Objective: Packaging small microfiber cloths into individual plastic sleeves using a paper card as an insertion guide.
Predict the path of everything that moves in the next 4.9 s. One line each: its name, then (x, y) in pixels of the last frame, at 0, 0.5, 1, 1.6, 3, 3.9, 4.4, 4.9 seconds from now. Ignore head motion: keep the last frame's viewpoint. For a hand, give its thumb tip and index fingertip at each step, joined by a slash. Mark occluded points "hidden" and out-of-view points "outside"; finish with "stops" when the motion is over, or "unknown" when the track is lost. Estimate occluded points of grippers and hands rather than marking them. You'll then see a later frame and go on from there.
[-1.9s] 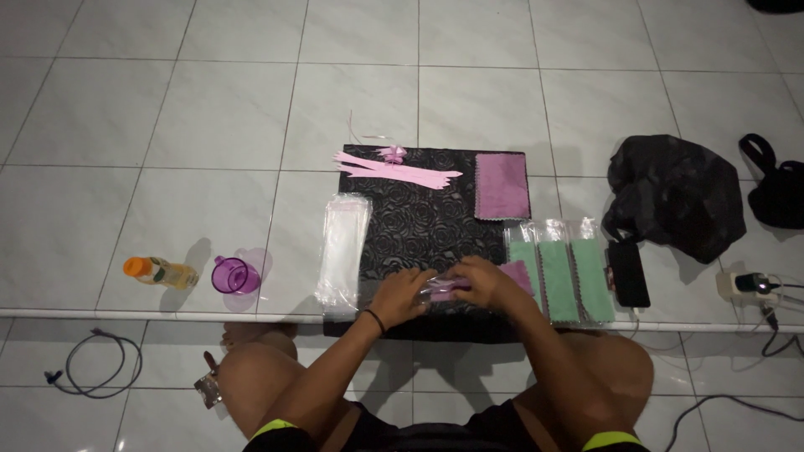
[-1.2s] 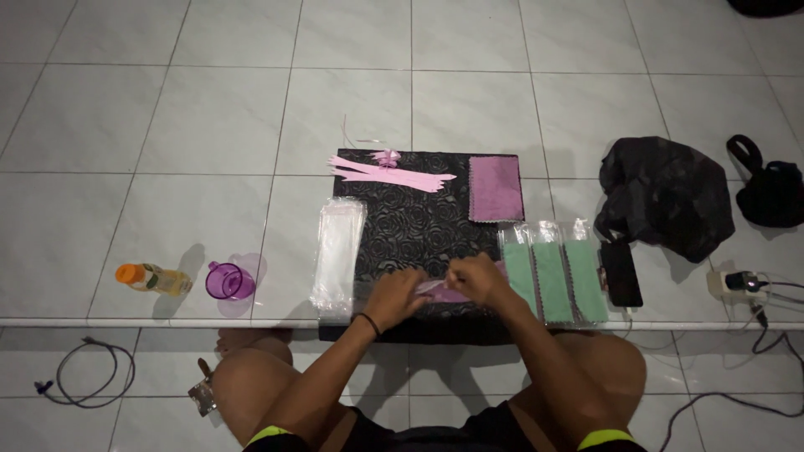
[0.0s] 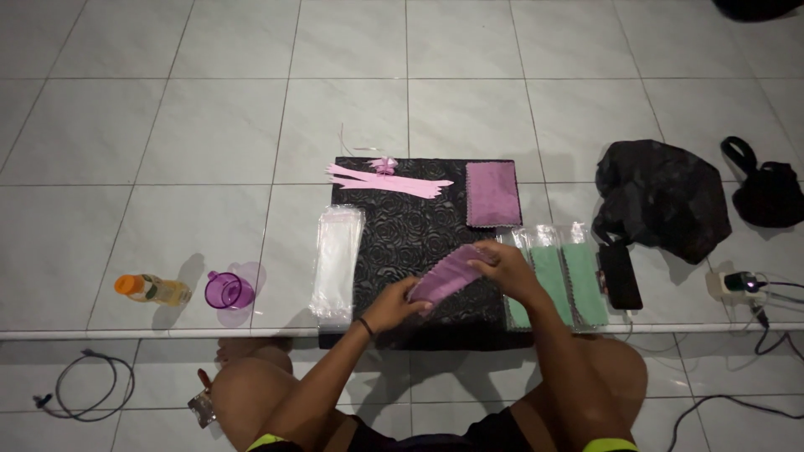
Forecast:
purple microfiber cloth: (448, 275) (435, 286) (431, 288) (436, 285) (437, 296) (435, 296) (434, 302) (442, 275)
clear plastic sleeve: (430, 290) (419, 301) (419, 301) (424, 296) (434, 296) (437, 292) (436, 289) (445, 259)
left hand: (429, 307)/(426, 287) (428, 308)/(426, 291) (429, 305)/(424, 287) (432, 308)/(428, 283) (427, 304)/(430, 283) (438, 315)/(430, 279) (431, 307)/(432, 295) (442, 320)/(437, 302)
right hand: (467, 268)/(470, 249) (456, 277)/(453, 261) (450, 282)/(446, 269) (451, 288)/(447, 263) (447, 291)/(446, 287) (443, 286)/(441, 284) (464, 250)/(460, 234) (456, 239)/(455, 245)

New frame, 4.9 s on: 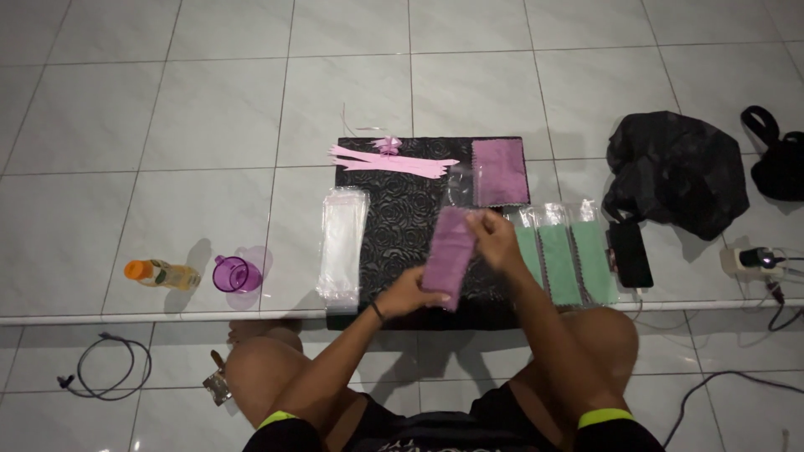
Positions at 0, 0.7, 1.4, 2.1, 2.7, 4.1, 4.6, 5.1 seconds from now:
purple microfiber cloth: (448, 256) (450, 252) (540, 258) (536, 245) (521, 260) stops
clear plastic sleeve: (451, 240) (451, 239) (540, 248) (536, 238) (519, 252) stops
left hand: (448, 301)/(443, 283) (448, 303)/(446, 271) (416, 331)/(424, 304) (402, 330)/(408, 302) (427, 314)/(440, 310) (424, 314)/(422, 314) (427, 312)/(423, 306) (422, 308)/(421, 302)
right hand: (462, 219)/(461, 225) (450, 259)/(454, 234) (540, 274)/(548, 258) (522, 287)/(526, 265) (491, 284)/(488, 265) (488, 234)/(485, 210) (486, 234)/(485, 205) (486, 211)/(492, 189)

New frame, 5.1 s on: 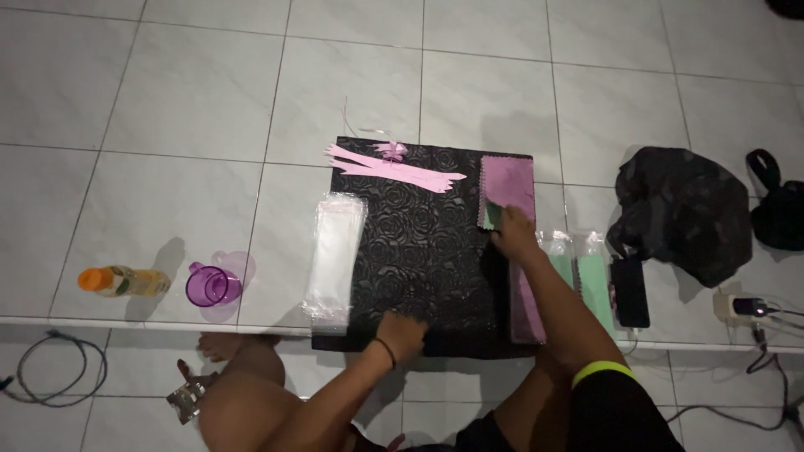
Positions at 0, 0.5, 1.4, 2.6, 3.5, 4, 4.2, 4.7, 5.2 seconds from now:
purple microfiber cloth with grey back: (509, 190) (446, 259) (431, 285) (435, 305) (435, 305) (435, 305) (435, 305) (435, 305) (429, 279)
left hand: (420, 339)/(418, 330) (417, 336)/(414, 325) (399, 350)/(395, 337) (401, 349)/(401, 333) (387, 351)/(382, 340) (371, 386)/(375, 355) (379, 406)/(383, 373) (414, 335)/(413, 320) (393, 319)/(399, 303)
right hand: (493, 234)/(502, 211) (465, 257)/(454, 243) (454, 278)/(439, 257) (497, 317)/(496, 301) (496, 323)/(490, 311) (523, 353)/(517, 326) (521, 393)/(512, 361) (459, 336)/(454, 317) (452, 324)/(447, 303)

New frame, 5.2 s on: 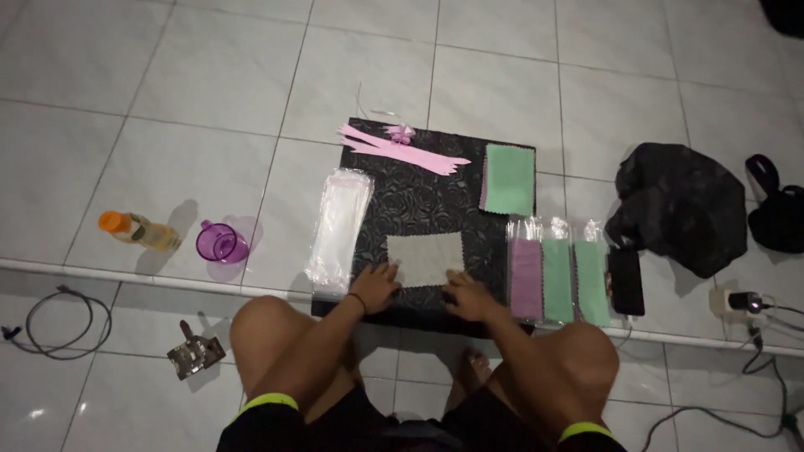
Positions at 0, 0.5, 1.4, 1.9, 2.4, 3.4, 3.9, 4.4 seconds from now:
purple microfiber cloth with grey back: (426, 259) (422, 258) (425, 278) (427, 280) (426, 277) (425, 277) (415, 277) (416, 279)
left hand: (389, 301)/(396, 287) (397, 302)/(402, 290) (394, 294)/(403, 281) (391, 278)/(395, 267) (386, 278)/(391, 264) (386, 277)/(390, 267) (394, 287)/(394, 274) (394, 287)/(393, 271)
right hand: (447, 309)/(443, 290) (441, 305)/(440, 278) (454, 297)/(447, 291) (461, 287)/(460, 286) (461, 282)/(462, 279) (462, 278)/(465, 277) (438, 294)/(438, 287) (438, 297)/(439, 279)

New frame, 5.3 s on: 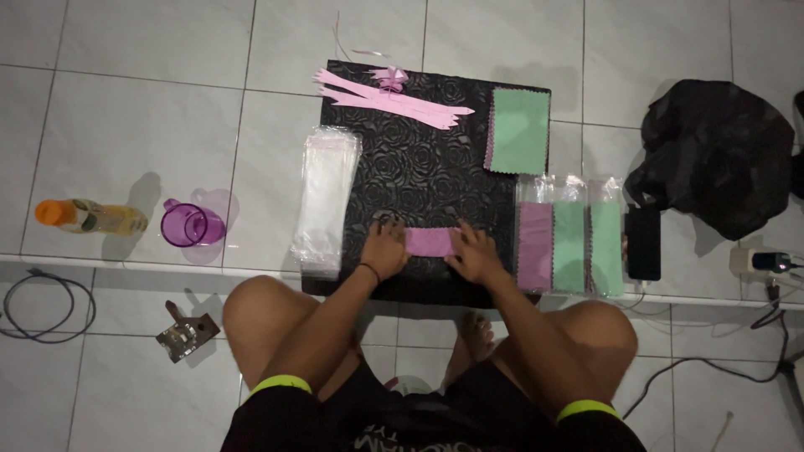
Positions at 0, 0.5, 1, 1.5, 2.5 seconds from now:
left hand: (409, 254)/(401, 232) (398, 247)/(397, 233) (400, 249)/(391, 228) (398, 250)/(390, 228) (440, 276)/(440, 234)
right hand: (447, 260)/(450, 232) (439, 252)/(439, 228) (411, 281)/(406, 249) (426, 275)/(424, 246) (459, 256)/(461, 243)

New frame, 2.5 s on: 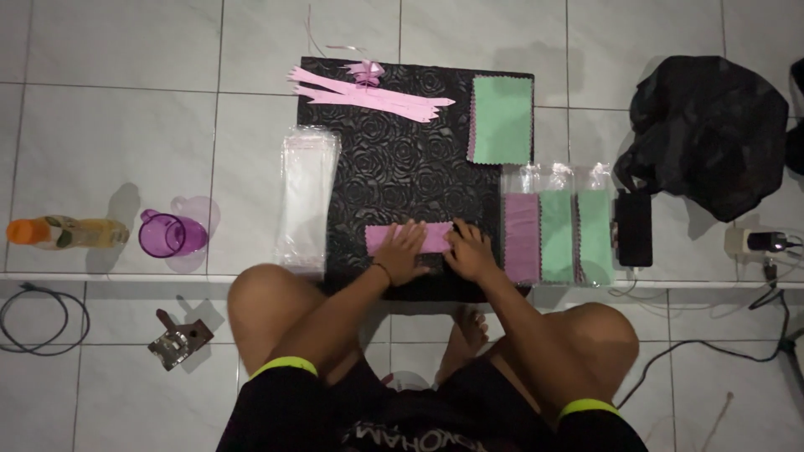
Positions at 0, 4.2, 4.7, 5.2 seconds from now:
left hand: (427, 273)/(426, 231) (311, 217)/(303, 204) (310, 217)/(301, 204) (314, 225)/(304, 209)

